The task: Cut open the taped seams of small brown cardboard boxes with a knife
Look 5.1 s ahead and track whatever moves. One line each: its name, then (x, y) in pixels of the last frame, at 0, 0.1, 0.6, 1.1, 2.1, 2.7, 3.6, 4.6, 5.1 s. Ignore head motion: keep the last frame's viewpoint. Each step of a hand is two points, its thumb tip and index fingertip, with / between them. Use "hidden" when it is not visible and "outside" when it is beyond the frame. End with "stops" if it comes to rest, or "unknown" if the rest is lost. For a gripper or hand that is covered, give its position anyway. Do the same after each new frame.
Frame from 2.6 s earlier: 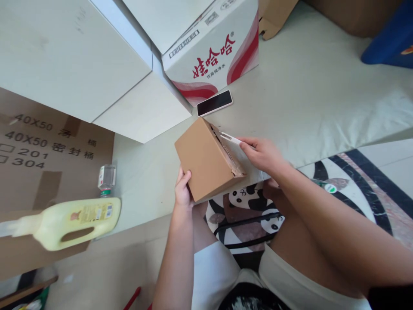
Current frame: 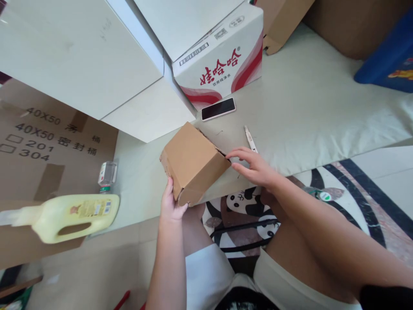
small taped brown cardboard box: (194, 164) (195, 164) (198, 163) (196, 161) (197, 152) (195, 152) (195, 153) (192, 157) (189, 159)
white utility knife: (250, 140) (250, 140) (250, 140) (251, 142) (235, 153) (234, 157) (244, 168) (247, 144) (247, 144)
left hand: (171, 175)/(181, 172) (171, 175)/(181, 172) (181, 178)/(190, 173) (178, 176)/(181, 175) (207, 169)/(195, 150) (218, 170)/(214, 149) (220, 170)/(214, 150) (222, 172)/(216, 152) (217, 173)/(214, 155)
right hand: (232, 164)/(226, 161) (233, 163)/(224, 157) (228, 165)/(226, 163) (252, 150)/(252, 142) (237, 158)/(230, 149) (238, 159)/(227, 156) (250, 171)/(238, 175) (227, 170)/(220, 163) (223, 165)/(222, 164)

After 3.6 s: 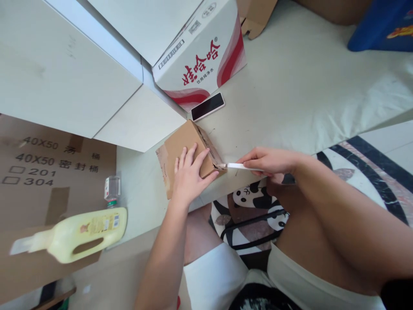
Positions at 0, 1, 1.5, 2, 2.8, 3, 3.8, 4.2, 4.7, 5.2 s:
small taped brown cardboard box: (188, 158) (185, 162) stops
white utility knife: (237, 166) (239, 139) stops
left hand: (215, 171)/(207, 151) (217, 173)/(208, 153) (213, 175)/(207, 156) (213, 174)/(207, 157) (213, 175)/(208, 159) stops
right hand: (245, 168)/(234, 174) (222, 170)/(216, 163) (218, 165)/(217, 164) (219, 159)/(218, 160) (219, 165)/(219, 166) (219, 165)/(219, 166) (219, 166)/(219, 167) stops

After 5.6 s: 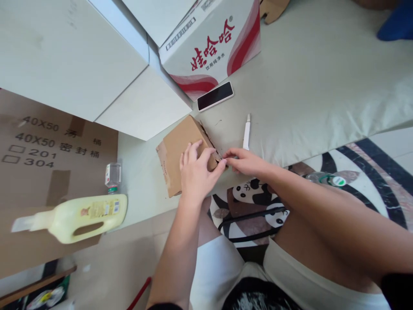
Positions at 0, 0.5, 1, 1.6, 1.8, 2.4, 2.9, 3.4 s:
small taped brown cardboard box: (187, 154) (185, 155) (186, 155) (185, 156) (185, 156) (185, 143) (193, 151) (202, 145)
left hand: (221, 161)/(215, 153) (222, 160)/(223, 166) (222, 168)/(222, 154) (219, 167)/(222, 163) (218, 168)/(221, 168) (144, 160)/(152, 153) (168, 182)/(171, 183) (188, 179)/(183, 173)
right hand: (224, 162)/(223, 162) (226, 162)/(224, 163) (225, 161)/(224, 163) (224, 161)/(224, 164) (224, 160)/(223, 161) (225, 150)/(222, 156) (225, 152)/(217, 154) (232, 141)/(236, 152)

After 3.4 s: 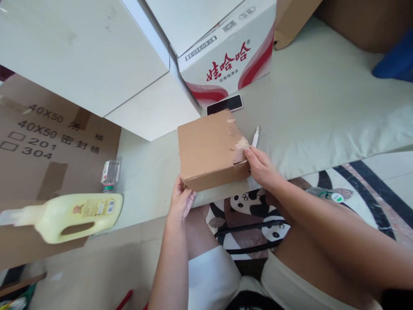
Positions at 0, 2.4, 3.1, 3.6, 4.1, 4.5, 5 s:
small taped brown cardboard box: (212, 150) (187, 162) (188, 155) stops
white utility knife: (256, 138) (247, 140) (238, 159) (233, 159) (230, 159) (215, 184) (215, 189)
left hand: (194, 183)/(188, 176) (173, 185)/(153, 173) (191, 176)/(184, 167) stops
right hand: (244, 149)/(245, 160) (252, 157)/(247, 150) (242, 163)/(240, 164) (236, 164)/(233, 168) (234, 164)/(232, 169) (220, 195)/(220, 197) (228, 199)/(225, 200)

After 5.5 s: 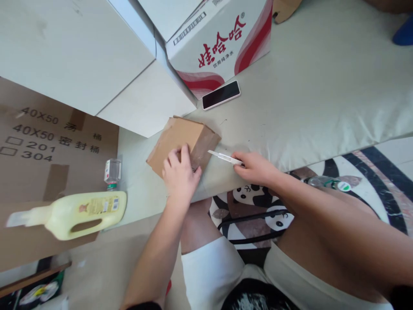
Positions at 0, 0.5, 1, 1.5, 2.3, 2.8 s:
white utility knife: (226, 158) (234, 148) (230, 144) (231, 148) (222, 158) (230, 147)
left hand: (196, 168)/(186, 146) (181, 173)/(168, 149) (188, 177)/(178, 152) (197, 174)/(185, 153) (190, 168)/(174, 148) (197, 171)/(180, 151)
right hand: (237, 167)/(233, 168) (242, 156)/(234, 152) (236, 152)/(227, 147) (236, 156)/(229, 155) (231, 170)/(225, 167) (235, 159)/(226, 157)

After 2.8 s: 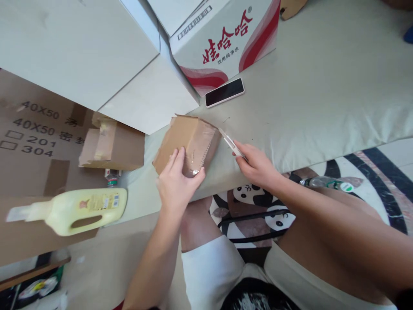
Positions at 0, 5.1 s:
small taped brown cardboard box: (187, 149) (216, 162)
right hand: (237, 157)/(228, 155) (260, 164)/(261, 157)

